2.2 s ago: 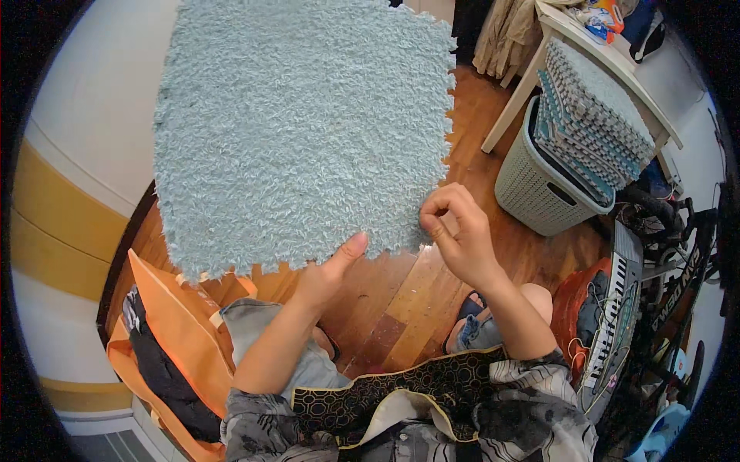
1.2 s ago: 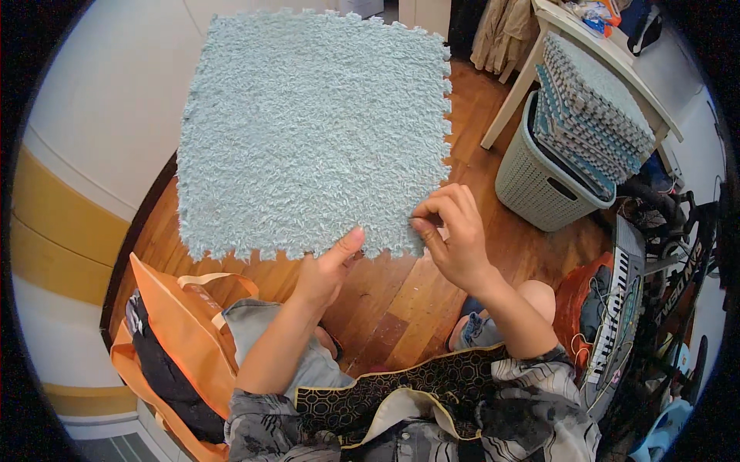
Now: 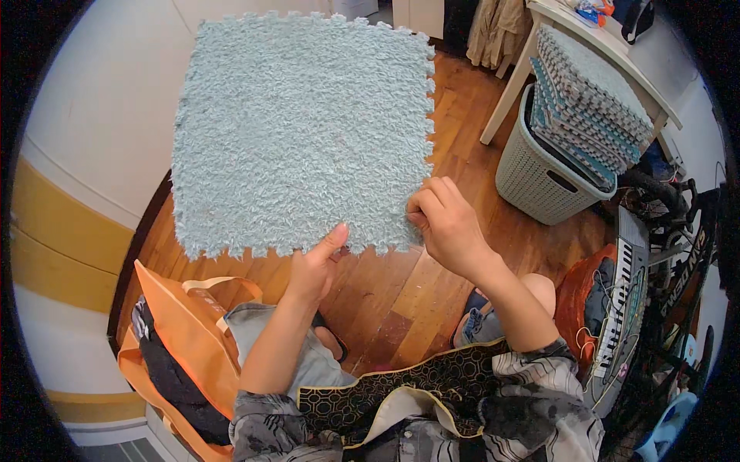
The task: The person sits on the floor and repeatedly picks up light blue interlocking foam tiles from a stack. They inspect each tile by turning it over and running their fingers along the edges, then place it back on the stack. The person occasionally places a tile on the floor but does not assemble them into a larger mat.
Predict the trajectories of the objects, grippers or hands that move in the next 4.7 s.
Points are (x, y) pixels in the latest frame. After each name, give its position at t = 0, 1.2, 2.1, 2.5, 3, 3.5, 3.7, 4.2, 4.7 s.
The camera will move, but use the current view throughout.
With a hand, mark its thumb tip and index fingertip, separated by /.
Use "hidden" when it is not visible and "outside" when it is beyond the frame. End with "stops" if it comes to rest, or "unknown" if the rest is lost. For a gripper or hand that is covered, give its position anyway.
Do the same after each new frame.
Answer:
light blue fuzzy foam tile: (304, 132) (291, 139) (289, 145) (297, 142) (301, 150) (299, 148) (289, 147) (361, 133) (615, 83)
left hand: (341, 226)/(340, 211) (343, 227)/(349, 209) (333, 226)/(329, 204) (349, 233)/(350, 214) (342, 232)/(340, 210) (343, 227)/(343, 213) (345, 227)/(347, 213) (392, 286)/(393, 263) (364, 281)/(357, 262)
right hand: (415, 214)/(421, 210) (420, 201)/(422, 179) (435, 198)/(434, 185) (405, 215)/(405, 206) (441, 211)/(447, 208) (422, 220)/(428, 215) (444, 198)/(445, 190) (462, 179)/(458, 160) (615, 122)/(614, 120)

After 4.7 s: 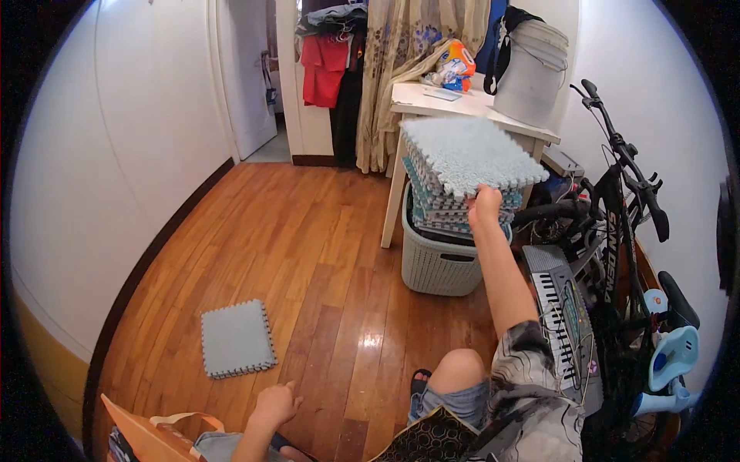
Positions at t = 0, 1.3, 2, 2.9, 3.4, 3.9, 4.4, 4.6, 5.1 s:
light blue fuzzy foam tile: (469, 152) (453, 147) stops
light blue fuzzy foam tile with one straight edge: (237, 337) (237, 337) (232, 337) (259, 292) (247, 293) (289, 291) (314, 309) (250, 281) (147, 268)
left hand: (301, 401)/(291, 387) (296, 414)/(282, 389) (253, 412)/(235, 388) (211, 352)/(213, 340) (221, 357)/(213, 340) (267, 354)/(259, 329) (303, 378)/(308, 357) (229, 358)/(221, 330) (208, 363)/(189, 333)
right hand: (478, 187)/(478, 185) (292, 325)/(294, 326) (263, 350)/(263, 347) (366, 296)/(352, 300) (372, 288)/(370, 280) (349, 284)/(331, 294) (339, 287)/(321, 294) (375, 283)/(366, 290) (379, 295)/(367, 303)

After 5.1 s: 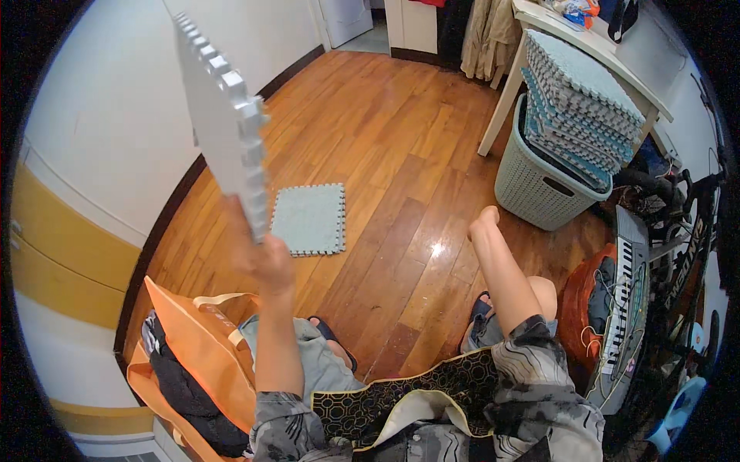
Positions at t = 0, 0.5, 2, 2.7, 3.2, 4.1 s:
light blue fuzzy foam tile with one straight edge: (225, 127) (302, 148) (400, 189) (386, 203) (381, 204) (424, 217)
left hand: (281, 235)/(267, 197) (336, 242)/(340, 212) (366, 263)/(360, 236) (344, 253)/(339, 228) (344, 252)/(340, 227) (392, 283)/(390, 275)
right hand: (480, 199)/(464, 204) (471, 187)/(445, 196) (425, 217)/(431, 211) (429, 232)/(435, 226) (430, 228)/(435, 224) (397, 218)/(403, 214)

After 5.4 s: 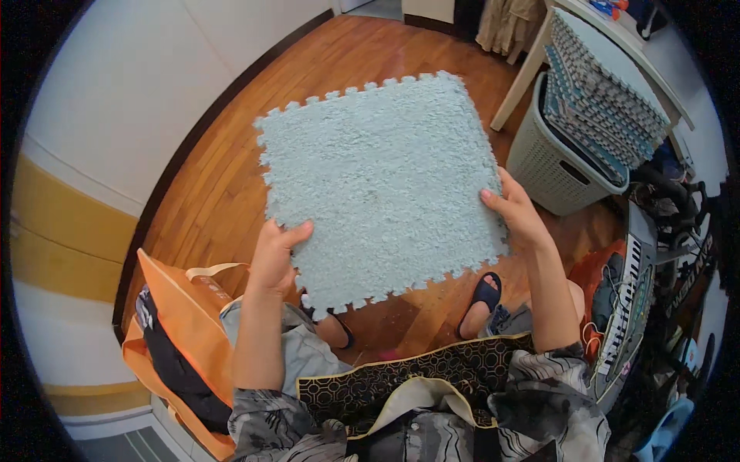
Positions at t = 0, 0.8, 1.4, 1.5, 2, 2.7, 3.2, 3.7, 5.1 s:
light blue fuzzy foam tile with one straight edge: (382, 191) (370, 169) (359, 170) (357, 171) (357, 161) (354, 143) (364, 162) (376, 174) (444, 141)
left hand: (312, 225)/(305, 199) (287, 222)/(277, 190) (281, 220)/(268, 190) (280, 219)/(267, 191) (274, 219)/(260, 191) (272, 222)/(254, 194) (273, 221)/(264, 197) (291, 230)/(290, 200) (389, 252)/(391, 234)
right hand: (481, 190)/(477, 169) (486, 201)/(477, 198) (482, 195)/(474, 192) (482, 194)/(472, 189) (492, 198)/(477, 197) (498, 192)/(485, 192) (494, 194)/(485, 193) (491, 198)/(483, 188) (438, 193)/(447, 182)

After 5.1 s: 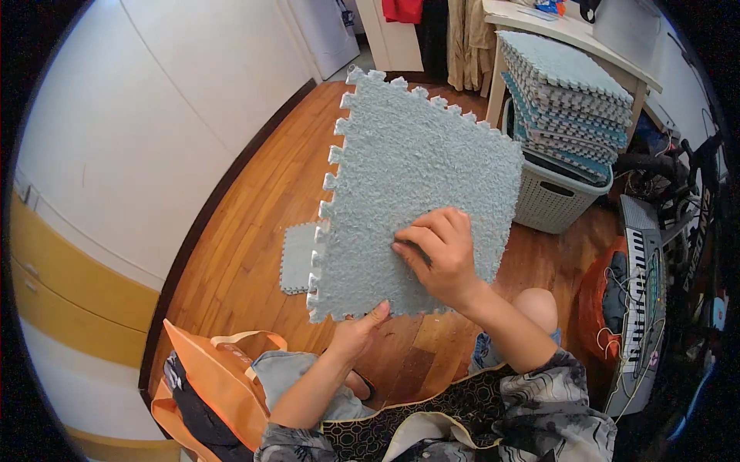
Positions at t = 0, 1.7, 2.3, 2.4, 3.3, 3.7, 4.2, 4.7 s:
light blue fuzzy foam tile with one straight edge: (414, 199) (372, 208) (381, 204) (380, 204) (382, 204) (375, 211) (371, 209) (409, 166)
left hand: (380, 304)/(383, 289) (343, 290)/(341, 272) (351, 298)/(351, 277) (351, 298)/(351, 278) (360, 299)/(352, 292) (347, 298)/(349, 279) (333, 293)/(331, 273) (338, 296)/(346, 269)
right hand: (404, 247)/(407, 237) (384, 283)/(374, 262) (387, 236)/(388, 225) (386, 238)/(387, 228) (399, 230)/(401, 225) (434, 201)/(444, 184) (458, 213)/(462, 185) (514, 186)/(514, 161)

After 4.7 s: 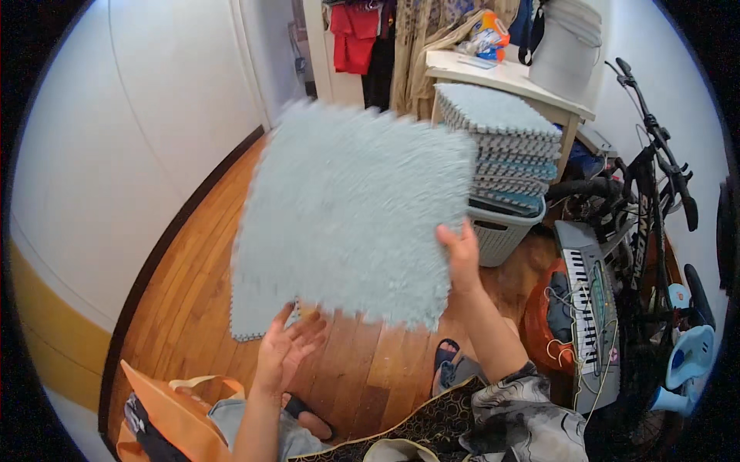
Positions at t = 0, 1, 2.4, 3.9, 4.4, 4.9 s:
light blue fuzzy foam tile with one straight edge: (353, 217) (500, 107) hidden (425, 155) stops
light blue fuzzy foam tile: (257, 310) (257, 310) (245, 288) (223, 261) (270, 277) (298, 322)
left hand: (293, 334)/(298, 310) (335, 347)/(337, 340) (285, 378)/(271, 349) (260, 320)/(257, 290) (266, 322)/(263, 298) (279, 329)/(273, 309)
right hand: (445, 228)/(445, 206) (530, 124)/(531, 130) (286, 316)/(292, 309) (387, 298)/(377, 301) (377, 299)/(365, 303) (353, 291)/(341, 296)

